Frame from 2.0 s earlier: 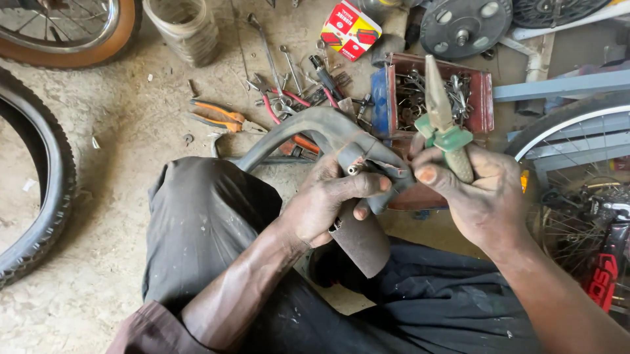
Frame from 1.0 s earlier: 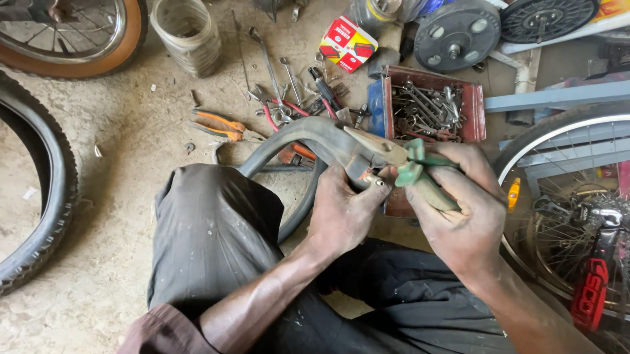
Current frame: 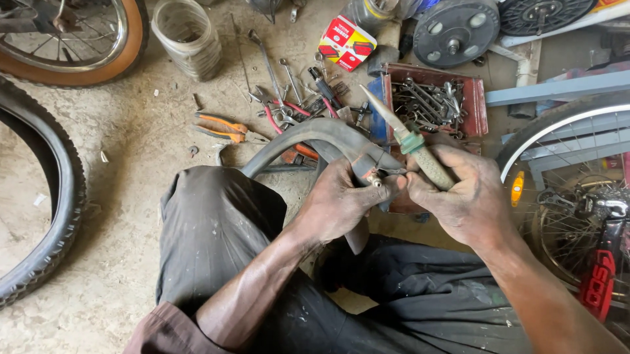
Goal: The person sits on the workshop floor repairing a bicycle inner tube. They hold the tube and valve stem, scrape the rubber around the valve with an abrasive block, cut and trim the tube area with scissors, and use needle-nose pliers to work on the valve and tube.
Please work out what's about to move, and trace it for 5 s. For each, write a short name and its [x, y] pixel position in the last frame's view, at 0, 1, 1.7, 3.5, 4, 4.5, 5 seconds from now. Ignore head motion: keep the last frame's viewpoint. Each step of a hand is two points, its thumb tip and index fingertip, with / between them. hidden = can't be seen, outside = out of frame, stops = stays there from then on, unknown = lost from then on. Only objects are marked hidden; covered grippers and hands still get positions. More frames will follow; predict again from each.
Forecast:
green-handled needle-nose pliers: [409, 141] [432, 147] [425, 138] [138, 32] [72, 74] [78, 89] [79, 19]
grey bicycle inner tube: [337, 136] [333, 135] [349, 140] [50, 111] [172, 176] [100, 172] [91, 124]
dark piece of sandpaper: [357, 234] [354, 236] [335, 240] hidden [176, 229] [183, 228] [192, 227]
left hand: [395, 187]/[394, 178] [390, 185]/[394, 183] [392, 218]/[396, 204] [15, 162]/[17, 114] [72, 146]/[82, 135] [136, 165]/[117, 152] [151, 164]/[141, 176]
right hand: [407, 180]/[411, 178] [413, 190]/[412, 169] [412, 183]/[412, 172] [173, 86]/[161, 48] [131, 142]/[109, 110] [117, 146]/[110, 125] [130, 114]/[129, 103]

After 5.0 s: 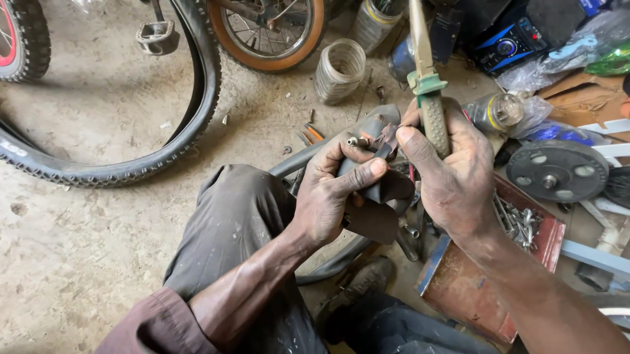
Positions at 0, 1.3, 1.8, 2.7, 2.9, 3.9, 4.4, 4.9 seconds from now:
green-handled needle-nose pliers: [426, 81] [401, 129] [455, 151] [547, 208] [534, 208] [583, 203] [537, 211] [537, 198]
grey bicycle inner tube: [369, 128] [355, 135] [408, 122] [485, 185] [472, 196] [482, 187] [473, 185] [457, 169]
dark piece of sandpaper: [372, 220] [358, 237] [401, 231] [449, 283] [445, 287] [440, 284] hidden hidden
left hand: [377, 167]/[362, 170] [388, 176]/[387, 167] [423, 183]/[422, 171] [495, 252]/[491, 240] [489, 244]/[485, 233] [495, 275]/[478, 261] [485, 256]/[478, 241] [483, 241]/[458, 206]
right hand: [404, 136]/[406, 129] [408, 160]/[405, 133] [440, 184]/[449, 174] [536, 233]/[543, 225] [529, 234]/[539, 231] [552, 235]/[563, 221] [513, 255]/[525, 227] [518, 235]/[515, 224]

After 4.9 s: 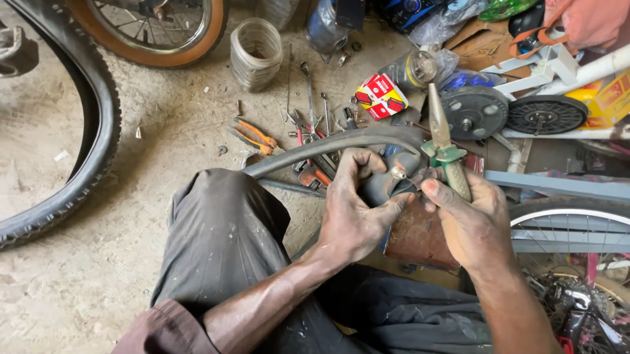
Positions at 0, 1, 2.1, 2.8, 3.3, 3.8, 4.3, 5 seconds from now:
green-handled needle-nose pliers: [444, 149] [472, 139] [470, 132] [459, 138] [443, 134] [481, 147] [458, 170] [543, 157]
grey bicycle inner tube: [372, 136] [374, 156] [387, 139] [370, 150] [348, 177] [376, 151] [373, 118] [370, 121]
left hand: [407, 201]/[379, 174] [417, 212]/[393, 178] [428, 233]/[415, 148] [409, 185]/[404, 176] [407, 191]/[416, 213] [419, 211]/[412, 186] [405, 199]/[398, 158] [383, 180]/[386, 144]
right hand: [434, 187]/[431, 177] [439, 169]/[449, 169] [446, 167]/[448, 166] [435, 165]/[440, 171] [439, 173]/[437, 159] [456, 191]/[464, 173] [433, 206]/[433, 189] [531, 218]/[508, 216]

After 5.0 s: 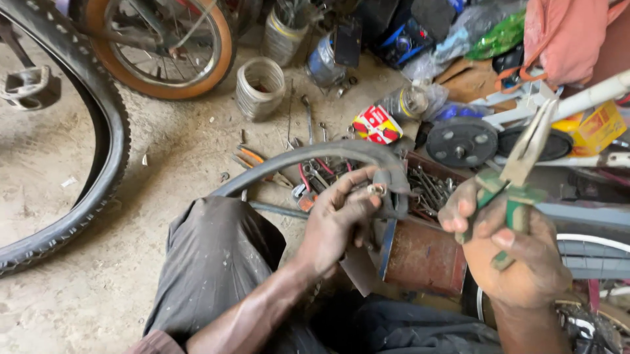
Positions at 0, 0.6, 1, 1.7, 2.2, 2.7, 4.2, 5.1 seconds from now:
green-handled needle-nose pliers: [512, 185] [453, 188] [450, 192] [456, 183] [440, 190] [432, 188] [437, 178] [431, 180]
grey bicycle inner tube: [362, 150] [373, 149] [374, 151] [373, 159] [362, 170] [359, 162] stops
left hand: [375, 204]/[378, 172] [379, 199]/[378, 165] [391, 221]/[388, 168] [394, 209]/[392, 210] [386, 195]/[382, 223] [384, 197]/[383, 222] [388, 211]/[383, 200] [385, 206]/[383, 192]
right hand: [505, 239]/[486, 237] [439, 213]/[436, 190] [421, 225]/[429, 190] [418, 200]/[433, 181] [407, 210]/[427, 185] [399, 206]/[417, 184] [410, 201]/[422, 182] [420, 205]/[420, 179]

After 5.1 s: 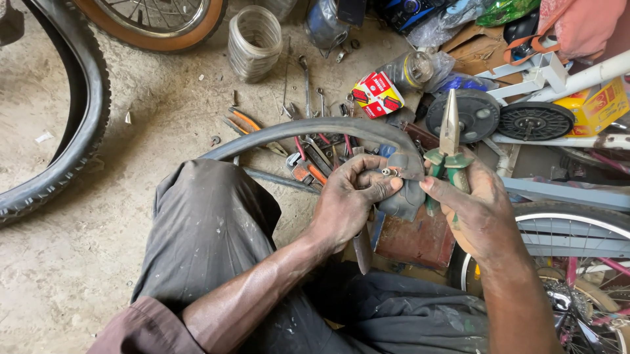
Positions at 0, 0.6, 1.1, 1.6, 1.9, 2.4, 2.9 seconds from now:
right hand: [433, 185]/[434, 155] [423, 191]/[431, 159] [415, 194]/[425, 159] [415, 194]/[425, 155] [416, 194]/[424, 155] stops

